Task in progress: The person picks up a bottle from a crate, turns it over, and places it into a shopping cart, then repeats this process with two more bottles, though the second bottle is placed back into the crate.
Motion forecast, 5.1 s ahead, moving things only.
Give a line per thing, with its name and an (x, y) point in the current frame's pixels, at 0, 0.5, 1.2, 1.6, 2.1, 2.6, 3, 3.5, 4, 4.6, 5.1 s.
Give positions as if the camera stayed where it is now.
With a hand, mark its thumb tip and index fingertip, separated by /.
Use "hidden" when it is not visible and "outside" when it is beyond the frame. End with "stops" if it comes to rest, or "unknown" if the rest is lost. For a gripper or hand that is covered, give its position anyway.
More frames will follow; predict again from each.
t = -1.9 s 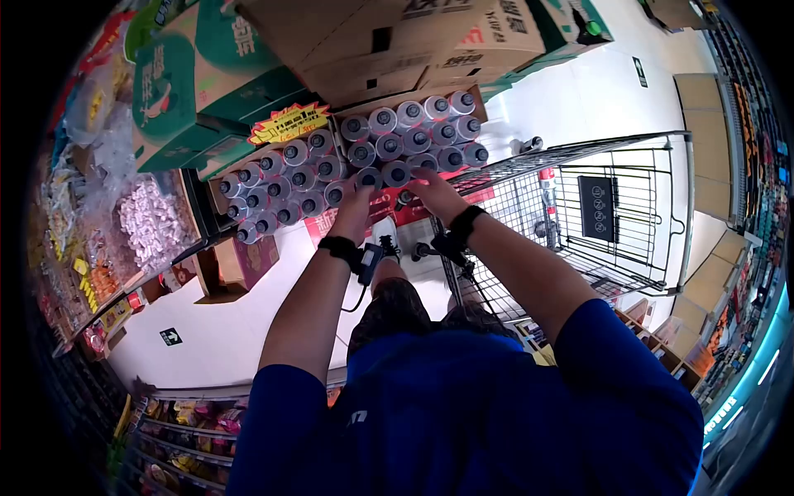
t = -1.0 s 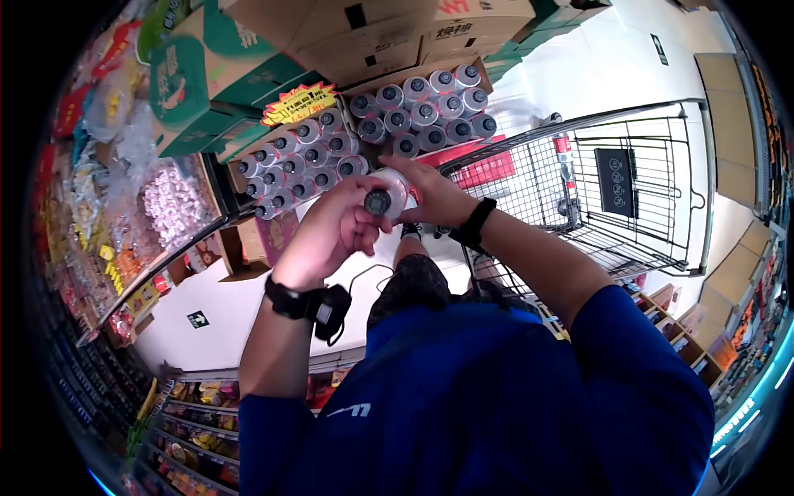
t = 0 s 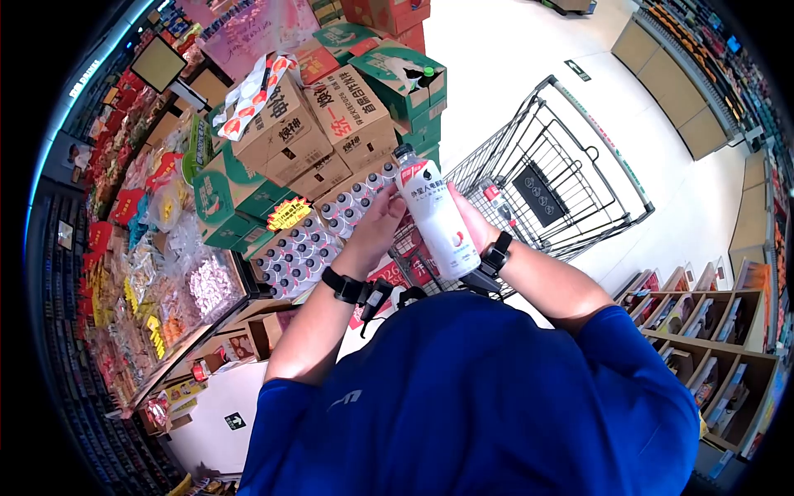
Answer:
white-label drink bottle with black cap: (435, 213) (388, 197) (375, 190) (373, 198) (392, 217) (351, 233) (344, 235) (345, 238) (350, 249) (348, 257) (341, 249)
left hand: (401, 192)/(412, 179) (376, 184)/(375, 179) (356, 174)/(347, 162) (364, 180)/(352, 170) (344, 192)/(346, 185) (355, 237)/(339, 215) (344, 230)/(330, 213) (343, 228)/(331, 214) (354, 236)/(340, 224) stops
right hand: (450, 176)/(406, 198) (383, 224)/(395, 193) (385, 227)/(388, 189) (381, 236)/(384, 202) (399, 216)/(385, 224) (416, 233)/(413, 231) (454, 261)/(457, 260) (463, 277)/(464, 277) (467, 295)/(472, 296) (484, 303)/(493, 302) (495, 296)/(493, 293)

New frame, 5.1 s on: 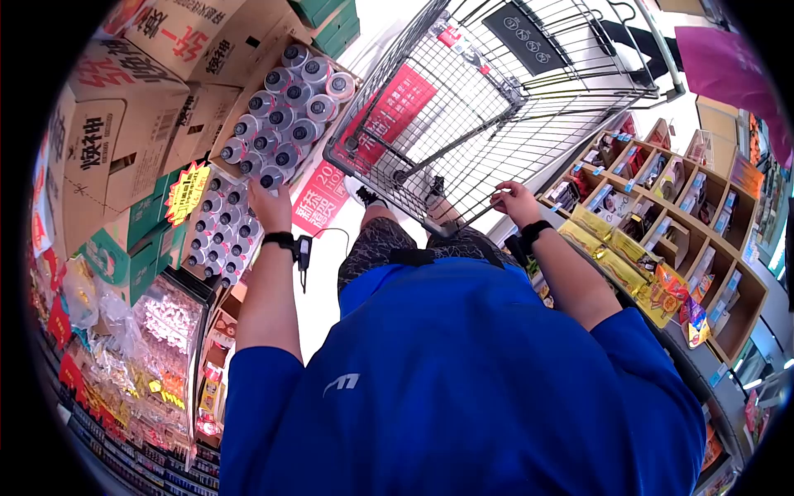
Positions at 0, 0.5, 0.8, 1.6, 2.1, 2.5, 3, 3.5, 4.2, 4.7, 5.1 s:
white-label drink bottle with black cap: (287, 155) (287, 155) (287, 155) (287, 155) (281, 152) (246, 213) hidden hidden hidden hidden hidden
left hand: (281, 180)/(259, 172) (289, 274)/(285, 269) (320, 302)/(315, 298) (289, 214)/(275, 204) (295, 149)/(278, 144) (232, 227)/(217, 208) unknown
right hand: (500, 191)/(495, 185) (531, 139)/(524, 133) (536, 108)/(532, 103) (520, 127)/(529, 115) (442, 194)/(440, 178) (322, 213)/(283, 165) unknown

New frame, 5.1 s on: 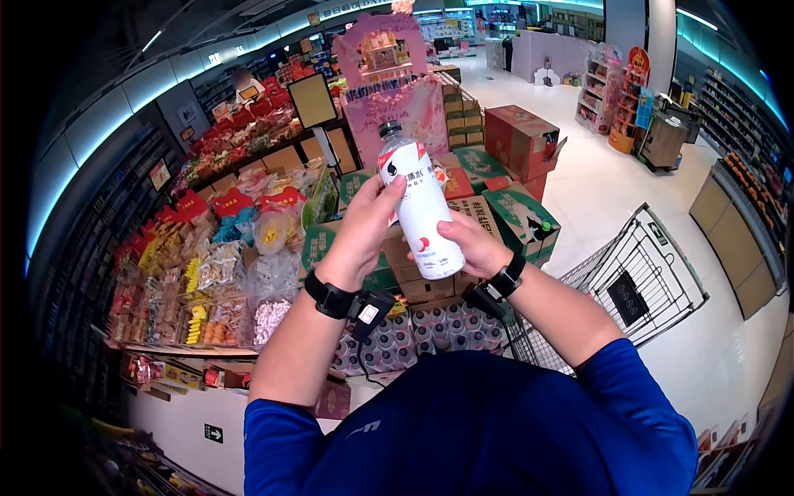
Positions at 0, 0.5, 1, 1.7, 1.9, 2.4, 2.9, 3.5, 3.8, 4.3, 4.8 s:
white-label drink bottle with black cap: (419, 205) (404, 219) (404, 236) (418, 271) (425, 289) (446, 356) (445, 350) hidden hidden hidden hidden
white-label drink bottle with black cap: (461, 342) (461, 342) (461, 342) (461, 342) (461, 342) (461, 342) (461, 342) (462, 342) (463, 329) (441, 295) (416, 257)
left hand: (395, 173)/(404, 173) (403, 170)/(379, 168) (410, 187)/(405, 181) (416, 233)/(418, 235) (429, 266)/(426, 267) (454, 351)/(448, 339) (447, 350)/(448, 337) (469, 342)/(462, 336) (462, 326)/(459, 316) (442, 266)/(429, 262) (406, 219)/(402, 216)
right hand: (440, 219)/(410, 215) (407, 258)/(412, 211) (412, 269)/(402, 233) (415, 294)/(412, 268) (423, 319)/(426, 290) (439, 371)/(448, 367) (443, 360)/(447, 358) (477, 374)/(477, 380) (481, 367)/(487, 355) (448, 332)/(448, 296) (423, 293)/(449, 254)

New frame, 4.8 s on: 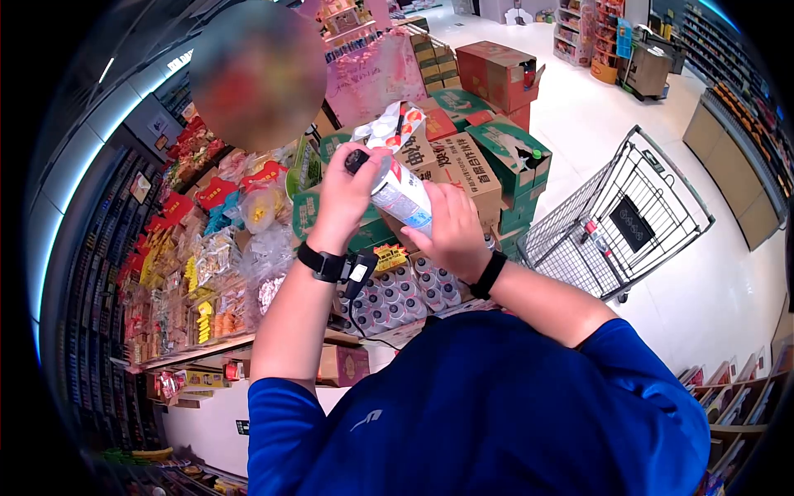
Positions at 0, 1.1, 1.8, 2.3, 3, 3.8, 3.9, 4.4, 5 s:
white-label drink bottle with black cap: (397, 192) (420, 232) (465, 276) (469, 282) hidden hidden hidden hidden hidden
white-label drink bottle with black cap: (484, 277) (484, 277) (484, 277) (484, 277) (489, 277) (463, 245) (453, 237) (449, 194) (468, 203)
left hand: (378, 151)/(374, 150) (407, 186)/(408, 182) (469, 274)/(462, 266) (470, 285)/(468, 276) (492, 278)/(487, 270) (463, 215)/(466, 201) (450, 196)/(452, 186) (419, 141)/(417, 144) (440, 150)/(436, 148)
right hand: (411, 228)/(430, 181) (425, 251)/(409, 213) (511, 312)/(519, 296) (522, 326)/(525, 312) (531, 318)/(531, 309) (481, 278)/(474, 247) (475, 275)/(464, 246) (477, 239)/(488, 195) (500, 216)/(481, 207)

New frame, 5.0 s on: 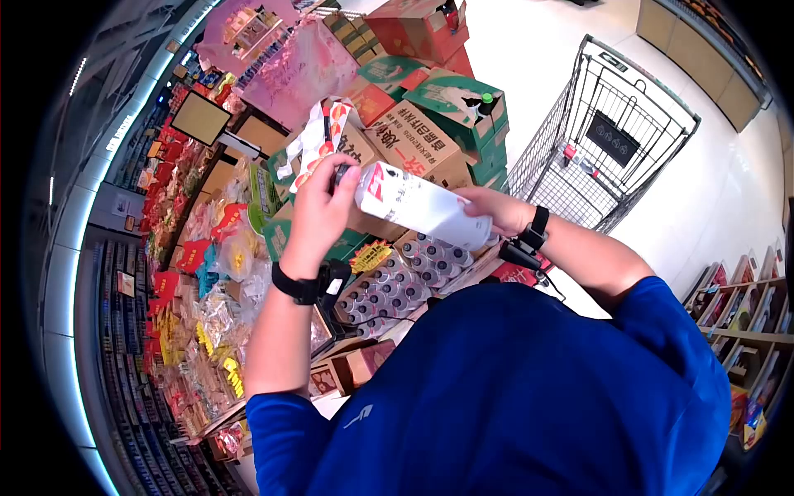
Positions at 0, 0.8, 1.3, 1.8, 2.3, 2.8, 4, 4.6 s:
white-label drink bottle with black cap: (416, 203) (463, 245) (481, 243) (478, 239) hidden hidden hidden hidden
white-label drink bottle with black cap: (490, 232) (490, 232) (490, 232) (490, 232) (493, 233) (483, 217) (346, 195) (377, 206)
left hand: (356, 167)/(353, 163) (449, 225)/(451, 209) (480, 237)/(477, 230) (484, 243)/(477, 234) (495, 232)/(490, 223) (478, 215)/(470, 202) (286, 209)/(275, 194) (282, 177)/(282, 175)
right hand: (456, 206)/(434, 198) (485, 263)/(477, 239) (541, 294)/(539, 287) (549, 286)/(547, 282) (547, 282)/(545, 281) (516, 253)/(513, 218) (435, 230)/(411, 194) (452, 237)/(463, 206)

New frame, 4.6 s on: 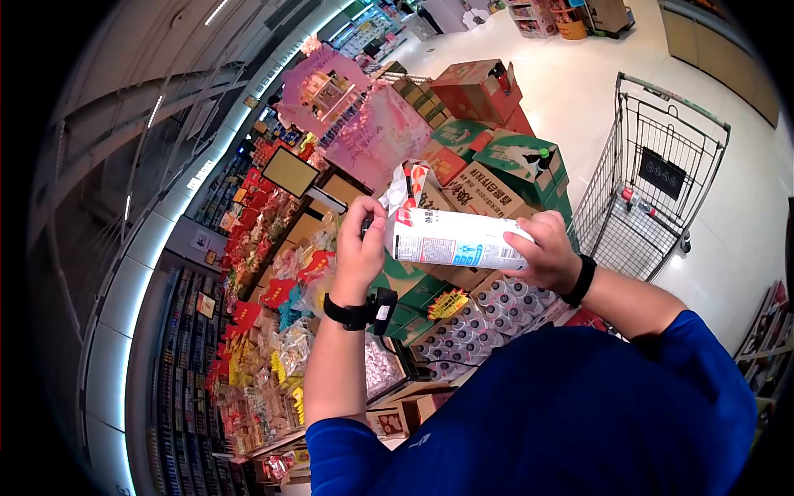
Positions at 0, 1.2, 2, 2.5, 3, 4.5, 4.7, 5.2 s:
white-label drink bottle with black cap: (449, 239) (523, 263) (558, 271) (560, 275) (559, 276) hidden hidden hidden
white-label drink bottle with black cap: (545, 265) (545, 265) (545, 265) (545, 265) (547, 263) (414, 251) (412, 242) (426, 255)
left hand: (381, 214)/(381, 213) (520, 252)/(508, 251) (560, 267)/(550, 265) (562, 269)/(552, 264) (551, 262)/(542, 256) (354, 216)/(356, 221) (359, 233)/(353, 226) (378, 287)/(361, 271)
right hand: (507, 264)/(507, 233) (564, 283)/(563, 275) (606, 308)/(603, 306) (612, 311)/(610, 309) (614, 315)/(612, 313) (458, 286)/(457, 246) (464, 257)/(465, 217) (473, 250)/(468, 213)

